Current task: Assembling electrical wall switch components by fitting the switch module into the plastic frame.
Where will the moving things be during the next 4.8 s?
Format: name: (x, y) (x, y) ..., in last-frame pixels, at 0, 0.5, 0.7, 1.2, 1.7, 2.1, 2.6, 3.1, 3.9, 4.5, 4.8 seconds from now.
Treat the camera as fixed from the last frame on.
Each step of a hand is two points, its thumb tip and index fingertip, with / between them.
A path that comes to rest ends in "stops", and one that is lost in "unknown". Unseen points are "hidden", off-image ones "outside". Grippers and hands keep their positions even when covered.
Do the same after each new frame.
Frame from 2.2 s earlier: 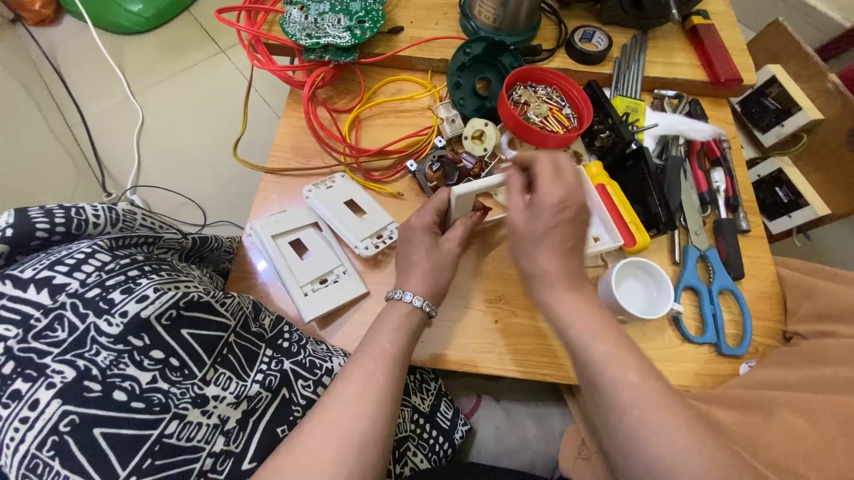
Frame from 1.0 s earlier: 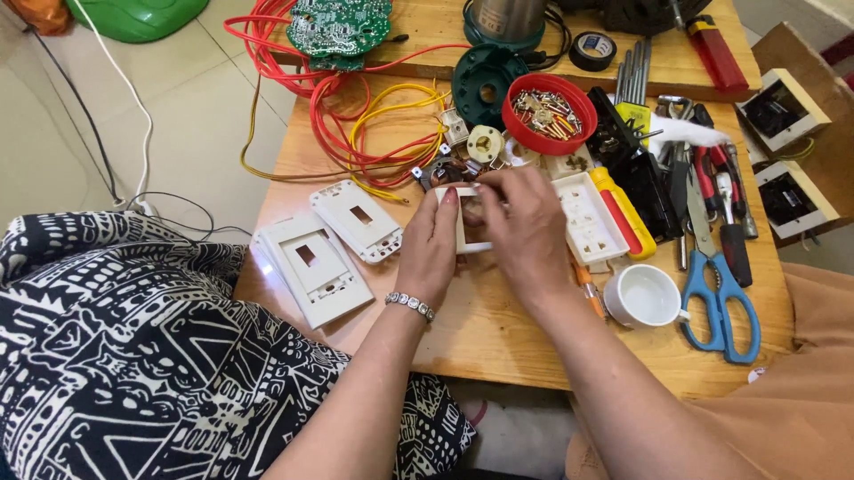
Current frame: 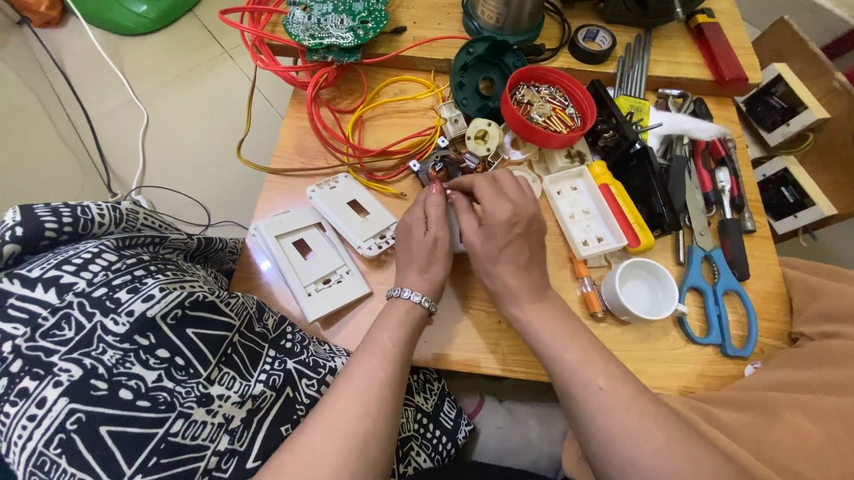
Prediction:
white plastic switch frame: (458, 223) (488, 214) (477, 207) (477, 212) (485, 209) (481, 208) (472, 203) (470, 197) (497, 173) (478, 180) (471, 181)
left hand: (435, 186)/(452, 190) (427, 182)/(451, 201) (411, 182)/(440, 198) (424, 185)/(439, 189) (430, 187)/(444, 195) (427, 189)/(442, 191) (420, 185)/(437, 193) (413, 183)/(429, 194) (488, 183)/(492, 169) (484, 187)/(489, 179) (480, 193)/(481, 174)
right hand: (453, 196)/(451, 188) (531, 190)/(531, 186) (521, 197)/(523, 193) (511, 206)/(512, 204) (510, 198)/(515, 198) (515, 192)/(513, 189) (521, 209)/(518, 206) (525, 204)/(526, 198) (537, 135)/(528, 118) (501, 159)/(499, 147) (485, 168)/(485, 160)

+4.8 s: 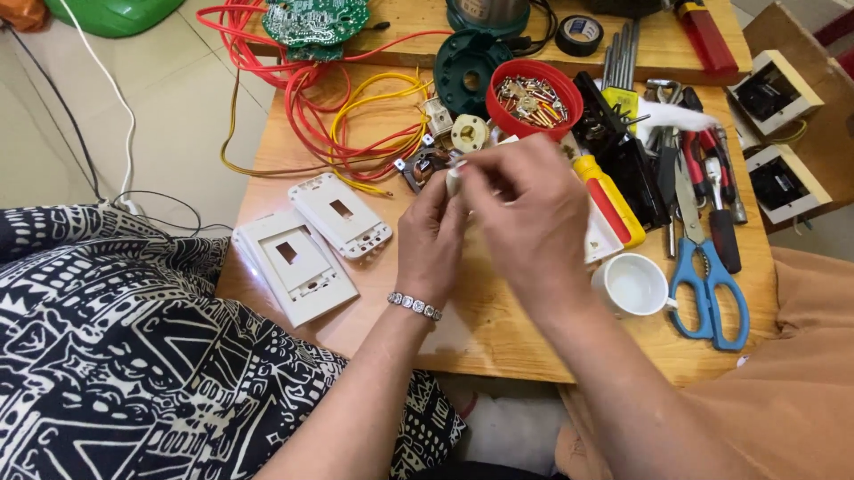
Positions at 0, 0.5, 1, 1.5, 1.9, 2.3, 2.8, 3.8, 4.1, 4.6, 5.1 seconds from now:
white plastic switch frame: (455, 181) (477, 176) (475, 179) (463, 179) (470, 175) (459, 178) (459, 177) (477, 196) (488, 190) stops
right hand: (466, 170)/(466, 161) (513, 152)/(505, 134) (507, 155)/(505, 147) (486, 172)/(480, 160) (502, 158)/(497, 147) (479, 169)/(476, 158) (477, 167)/(478, 153) (491, 183)/(487, 173) (452, 203)/(449, 191) (471, 191)/(471, 184) (500, 180)/(499, 168)

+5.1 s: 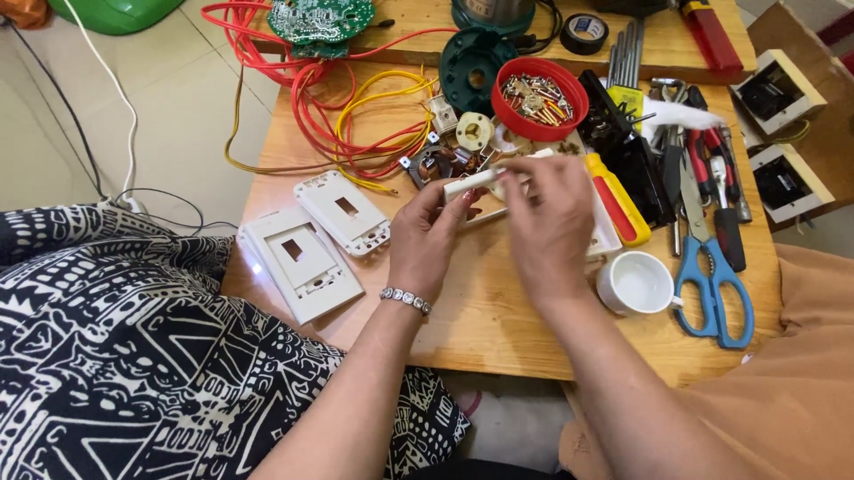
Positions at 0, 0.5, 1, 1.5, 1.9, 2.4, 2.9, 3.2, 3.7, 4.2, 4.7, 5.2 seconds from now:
white plastic switch frame: (491, 191) (489, 196) (486, 199) (484, 201) (481, 197) (484, 197) (482, 196) (485, 194) (486, 193) (487, 193) (485, 196) (466, 207)
left hand: (467, 198)/(470, 185) (463, 192)/(464, 190) (457, 189)/(460, 193) (455, 189)/(456, 191) (448, 185)/(453, 192) (451, 188)/(453, 190) (447, 185)/(450, 191) (451, 186)/(447, 192) (452, 188)/(449, 194) (454, 186)/(450, 188) (433, 180)/(449, 185) (431, 179)/(451, 198)
right hand: (507, 178)/(506, 166) (513, 176)/(517, 170) (529, 173)/(530, 170) (523, 169)/(524, 167) (531, 196)/(532, 196) (533, 207)/(536, 211) (533, 207)/(535, 209) (484, 230)/(485, 226) (475, 235)/(478, 234) (480, 230)/(482, 226) (461, 196)/(462, 189) (464, 185)/(466, 180)

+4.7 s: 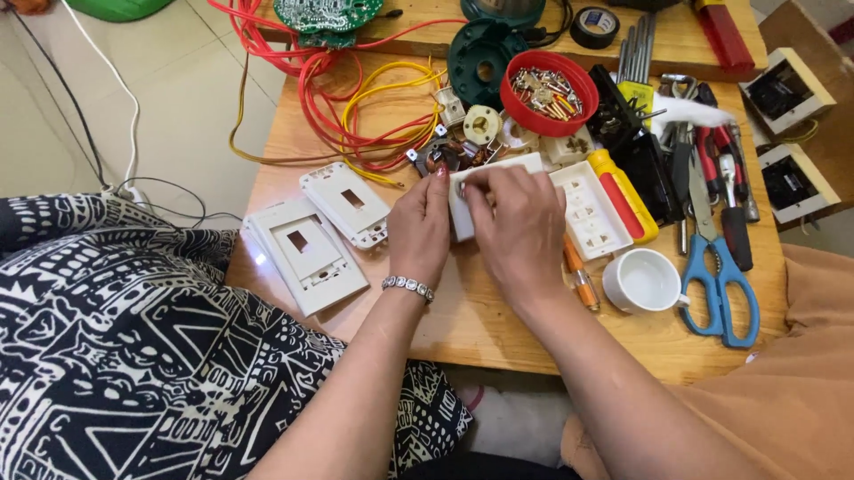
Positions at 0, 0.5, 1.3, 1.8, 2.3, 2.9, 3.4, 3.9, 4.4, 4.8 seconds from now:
white plastic switch frame: (491, 191) (471, 201) (471, 205) (480, 197) (492, 176) (492, 210) (479, 214) stops
left hand: (439, 173)/(455, 179) (437, 173)/(456, 192) (440, 177)/(455, 185) (440, 176)/(464, 192) (445, 178)/(454, 176) (492, 196)/(494, 181) (483, 197)/(488, 185) (474, 198)/(483, 187) (452, 175)/(478, 170) (445, 170)/(465, 167)
right hand: (467, 190)/(468, 183) (471, 179)/(472, 174) (470, 182)/(476, 184) (495, 170)/(499, 169) (568, 139)/(570, 132) (498, 155)/(494, 144) (465, 158)/(466, 153) (466, 157)/(471, 153) (482, 171)/(489, 168) (506, 159)/(512, 159)

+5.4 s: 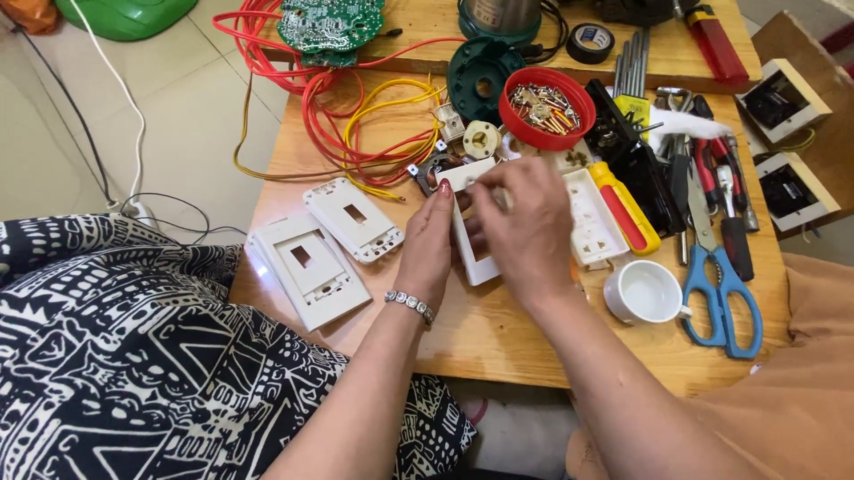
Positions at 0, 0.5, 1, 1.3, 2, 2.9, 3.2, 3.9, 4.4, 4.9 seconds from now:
white plastic switch frame: (476, 221) (467, 220) (454, 215) (463, 227) (456, 223) (461, 225) (454, 221) (478, 221) (476, 232) (471, 234)
left hand: (443, 189)/(462, 187) (421, 177)/(446, 178) (413, 176)/(438, 191) (427, 180)/(448, 201) (419, 180)/(441, 199) (427, 180)/(446, 201) (415, 177)/(439, 197) (439, 166)/(509, 182) (420, 188)/(473, 181) (434, 196)/(476, 194)
right hand: (475, 190)/(481, 187) (501, 171)/(501, 159) (486, 194)/(488, 182) (493, 178)/(497, 168) (492, 181)/(482, 168) (491, 177)/(486, 159) (492, 220)/(487, 203) (487, 218)/(485, 198) (505, 187)/(507, 171) (468, 188)/(469, 183)

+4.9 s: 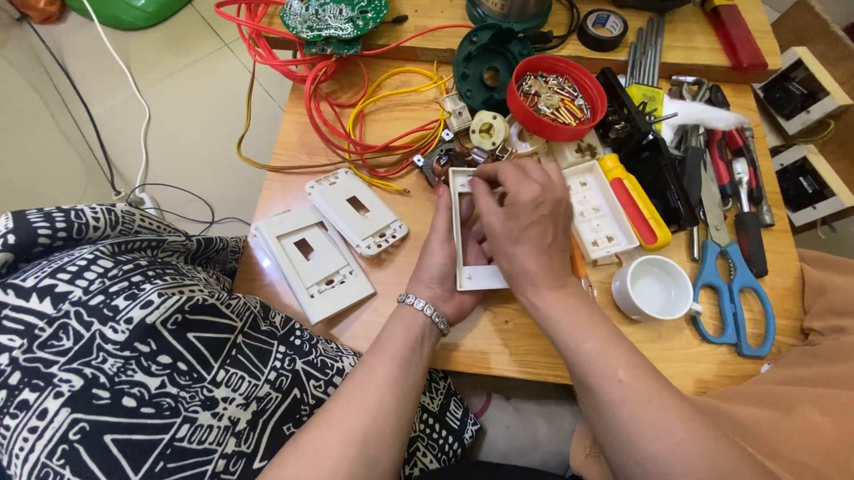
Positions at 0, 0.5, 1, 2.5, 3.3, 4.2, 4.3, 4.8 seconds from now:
right hand: (474, 183)/(476, 177) (490, 181)/(499, 175) (492, 179)/(500, 173) (455, 193)/(457, 184) (454, 192)/(454, 184) (463, 182)/(466, 177) (474, 184)/(470, 179) (481, 171)/(484, 163)

